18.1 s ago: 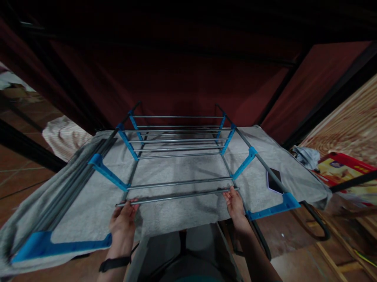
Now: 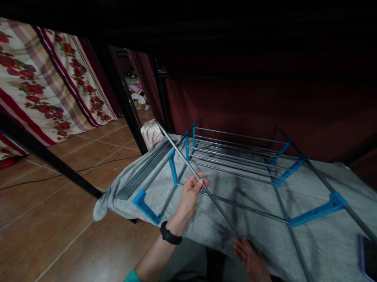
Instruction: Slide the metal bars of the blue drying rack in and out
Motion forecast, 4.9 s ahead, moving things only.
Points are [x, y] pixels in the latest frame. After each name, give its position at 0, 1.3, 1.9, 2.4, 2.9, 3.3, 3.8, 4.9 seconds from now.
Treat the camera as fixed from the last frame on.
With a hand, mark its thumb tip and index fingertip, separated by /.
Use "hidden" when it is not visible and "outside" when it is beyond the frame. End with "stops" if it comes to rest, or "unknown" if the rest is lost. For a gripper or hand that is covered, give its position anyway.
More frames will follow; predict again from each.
loose metal rack bar: [201, 183] [213, 198] [220, 207] [215, 205] [210, 205] [208, 206] [207, 204] [208, 202]
left hand: [205, 178]/[202, 175] [212, 202]/[212, 200] [212, 210]/[211, 207] [203, 205]/[203, 203] [200, 205]/[200, 203] [199, 205]/[200, 206] [191, 200]/[194, 200] unknown
right hand: [242, 236]/[239, 240] [277, 212]/[273, 208] [297, 210]/[293, 208] [293, 213]/[291, 223] [287, 220]/[284, 228] [283, 221]/[283, 231] [283, 222]/[283, 231] [285, 225]/[286, 232]

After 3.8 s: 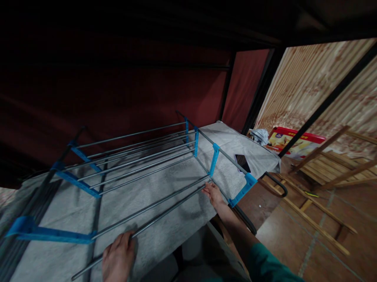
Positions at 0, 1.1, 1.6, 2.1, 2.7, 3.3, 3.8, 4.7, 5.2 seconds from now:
loose metal rack bar: [148, 225] [150, 220] [153, 219] [154, 219] [173, 211] [176, 209] stops
right hand: [206, 182]/[209, 187] [208, 182]/[211, 186] [208, 182]/[211, 186] [210, 184]/[212, 187] [211, 187]/[216, 190] [212, 187]/[217, 191] [210, 189]/[213, 189] unknown

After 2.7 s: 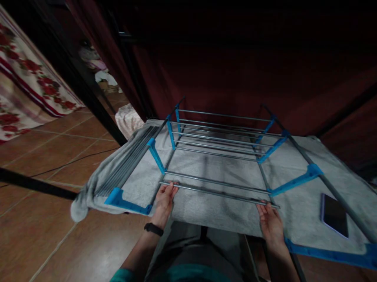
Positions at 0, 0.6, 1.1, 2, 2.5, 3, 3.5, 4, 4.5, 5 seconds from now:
loose metal rack bar: [218, 193] [221, 194] [220, 194] [222, 194] [222, 194] [222, 195] [220, 194] [214, 192] [206, 190] [203, 189]
left hand: [174, 183]/[170, 186] [176, 182]/[170, 190] [179, 185]/[175, 185] [181, 181]/[174, 189] [181, 182]/[175, 187] [182, 181]/[174, 188] [180, 183]/[174, 187] [180, 183]/[173, 187] [176, 184]/[173, 184] [175, 183]/[175, 183]

